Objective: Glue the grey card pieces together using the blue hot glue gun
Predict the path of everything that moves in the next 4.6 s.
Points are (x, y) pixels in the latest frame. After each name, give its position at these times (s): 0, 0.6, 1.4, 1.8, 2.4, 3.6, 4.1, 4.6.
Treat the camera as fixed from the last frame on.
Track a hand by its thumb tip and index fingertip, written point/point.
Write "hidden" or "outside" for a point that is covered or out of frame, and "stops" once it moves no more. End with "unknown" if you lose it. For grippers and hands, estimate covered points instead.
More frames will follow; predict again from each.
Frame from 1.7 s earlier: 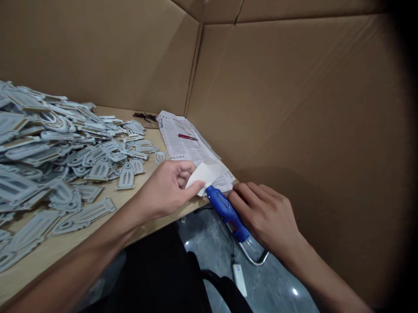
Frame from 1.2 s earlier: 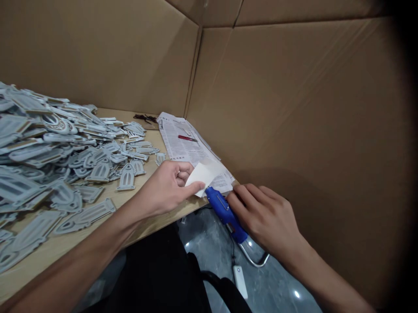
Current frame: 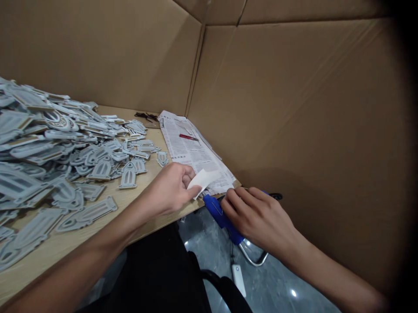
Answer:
blue hot glue gun: (221, 217) (222, 219) (239, 210) (232, 214) (237, 211) (238, 202) (230, 214) (230, 215)
small white paper slip: (204, 181) (205, 184) (212, 173) (209, 177) (211, 177) (207, 168) (205, 173) (207, 178)
left hand: (204, 191)/(189, 191) (202, 193)/(189, 193) (215, 184)/(195, 188) (213, 188)/(202, 190) (212, 186)/(198, 189) (207, 179)/(187, 183) (208, 187)/(194, 188) (207, 188)/(194, 189)
right hand: (234, 202)/(230, 207) (235, 205)/(231, 210) (241, 215)/(234, 215) (236, 200)/(234, 207) (234, 203)/(231, 208) (224, 205)/(225, 213) (232, 202)/(228, 207) (233, 203)/(229, 206)

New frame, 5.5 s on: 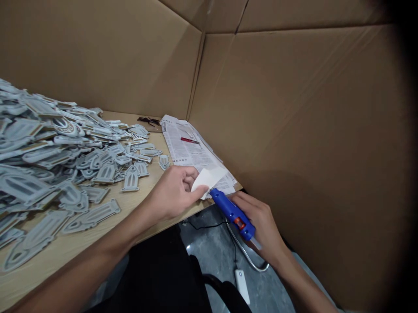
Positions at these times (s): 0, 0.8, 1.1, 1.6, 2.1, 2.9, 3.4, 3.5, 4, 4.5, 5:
blue hot glue gun: (232, 214) (224, 218) (225, 218) (225, 217) (226, 219) (239, 218) (229, 207) (228, 206) (226, 207) (246, 204) (247, 200)
small white paper slip: (208, 179) (207, 183) (208, 183) (206, 182) (209, 185) (193, 165) (199, 161) (206, 165) (208, 167) (197, 153) (204, 156)
left hand: (210, 188)/(190, 189) (205, 191)/(190, 192) (206, 191)/(191, 193) (208, 193)/(193, 194) (207, 195)/(193, 196) (201, 168)/(186, 180) (208, 174)/(201, 175) (209, 178)/(201, 179) (206, 177)/(196, 182) (201, 166)/(192, 171) (209, 171)/(199, 175)
right hand: (231, 212)/(226, 212) (237, 204)/(229, 208) (237, 204)/(229, 208) (237, 204)/(230, 208) (238, 204)/(232, 210) (249, 206)/(240, 208) (233, 205)/(228, 209) (232, 204)/(227, 208) (230, 198)/(227, 205) (226, 206)/(229, 215) (225, 208)/(225, 218)

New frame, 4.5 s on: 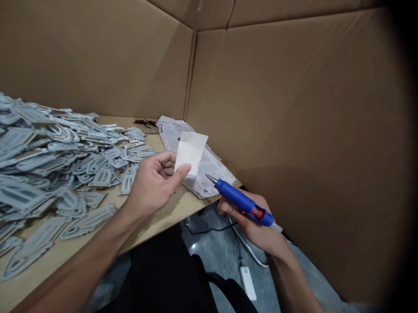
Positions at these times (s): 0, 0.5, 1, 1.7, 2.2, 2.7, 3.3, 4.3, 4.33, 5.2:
blue hot glue gun: (242, 202) (243, 197) (240, 203) (229, 210) (236, 210) (239, 192) (234, 200) (229, 204) (229, 204) (233, 204)
small white paper slip: (191, 153) (196, 155) (199, 159) (200, 163) (194, 160) (195, 157) (196, 159) (203, 168) (203, 168) (199, 167)
left hand: (195, 166)/(186, 171) (202, 170)/(193, 175) (198, 176)/(192, 178) (197, 177)/(187, 185) (191, 174)/(179, 182) (199, 171)/(186, 177) (195, 176)/(181, 183) (195, 180)/(183, 187) (195, 181)/(183, 188) (198, 177)/(183, 186)
right hand: (222, 204)/(226, 213) (221, 207)/(221, 216) (217, 209)/(220, 215) (225, 217)/(224, 216) (218, 210)/(218, 215) (221, 202)/(221, 219) (211, 207)/(213, 220) (207, 206)/(210, 219) (207, 206)/(210, 219) (209, 207)/(214, 219)

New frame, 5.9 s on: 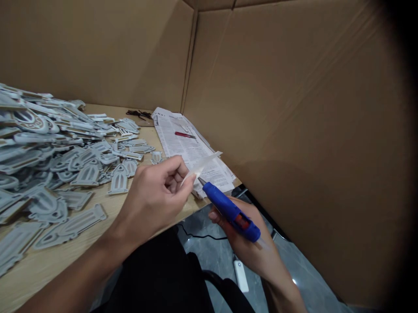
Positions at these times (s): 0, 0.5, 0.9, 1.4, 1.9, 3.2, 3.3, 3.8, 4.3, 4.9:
blue hot glue gun: (231, 210) (229, 211) (223, 217) (221, 217) (248, 197) (240, 200) (240, 200) (254, 195) (232, 222) (234, 197)
small white paper slip: (201, 167) (201, 167) (199, 168) (198, 169) (193, 154) (200, 163) (202, 165) (179, 148) (181, 160) (186, 163)
left hand: (193, 179)/(180, 190) (193, 178)/(181, 189) (192, 178)/(180, 188) (192, 180)/(180, 190) (191, 173)/(185, 176) (192, 178)/(180, 188) (192, 178)/(180, 189) (196, 166)/(186, 177) (187, 181)/(175, 186) (181, 171)/(177, 194)
right hand: (210, 212)/(214, 220) (213, 214)/(213, 220) (225, 224)/(219, 225) (227, 221)/(219, 222) (227, 204)/(226, 219) (216, 208)/(215, 222) (215, 209)/(214, 223) (230, 197)/(227, 214) (217, 213)/(215, 221) (225, 199)/(227, 205)

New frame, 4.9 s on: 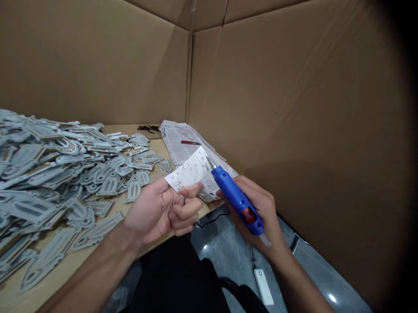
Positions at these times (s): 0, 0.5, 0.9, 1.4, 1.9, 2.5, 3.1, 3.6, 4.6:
blue hot glue gun: (236, 199) (240, 196) (231, 195) (246, 187) (227, 201) (222, 205) (221, 204) (246, 211) (234, 195)
small white paper slip: (189, 170) (188, 174) (174, 170) (190, 168) (189, 172) (188, 172) (189, 173) (187, 166) (189, 166)
left hand: (185, 177)/(182, 198) (187, 181)/(186, 200) (188, 180)/(183, 196) (197, 179)/(190, 198) (195, 177)/(184, 202) (194, 178)/(181, 201) (190, 174)/(173, 194) (189, 171)/(169, 195) (196, 178)/(183, 188)
right hand: (229, 201)/(230, 207) (231, 200)/(233, 202) (221, 200)/(227, 204) (229, 193)/(228, 209) (211, 204)/(215, 210) (226, 194)/(223, 200) (234, 189)/(228, 200) (248, 199)/(242, 205) (217, 202)/(218, 220)

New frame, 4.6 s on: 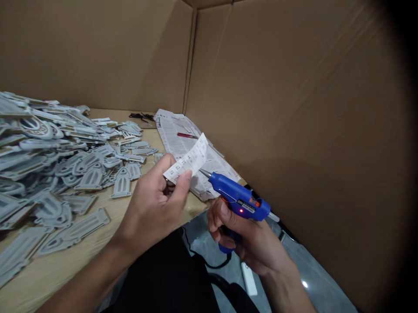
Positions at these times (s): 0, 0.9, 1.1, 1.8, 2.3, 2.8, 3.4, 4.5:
blue hot glue gun: (238, 197) (236, 193) (233, 193) (243, 195) (235, 217) (231, 224) (235, 195) (230, 203)
small white paper slip: (188, 161) (191, 163) (199, 169) (182, 155) (200, 169) (193, 168) (192, 160) (202, 173)
left hand: (195, 175)/(179, 186) (187, 177)/(176, 191) (190, 180)/(180, 193) (184, 170)/(172, 181) (197, 176)/(175, 193) (190, 176)/(165, 188) (189, 172)/(179, 183) (191, 181)/(187, 193)
right hand: (219, 205)/(219, 224) (223, 199)/(222, 222) (228, 196)/(226, 222) (254, 197)/(251, 224) (222, 207)/(216, 217) (227, 206)/(218, 211) (235, 196)/(234, 224) (238, 201)/(237, 233)

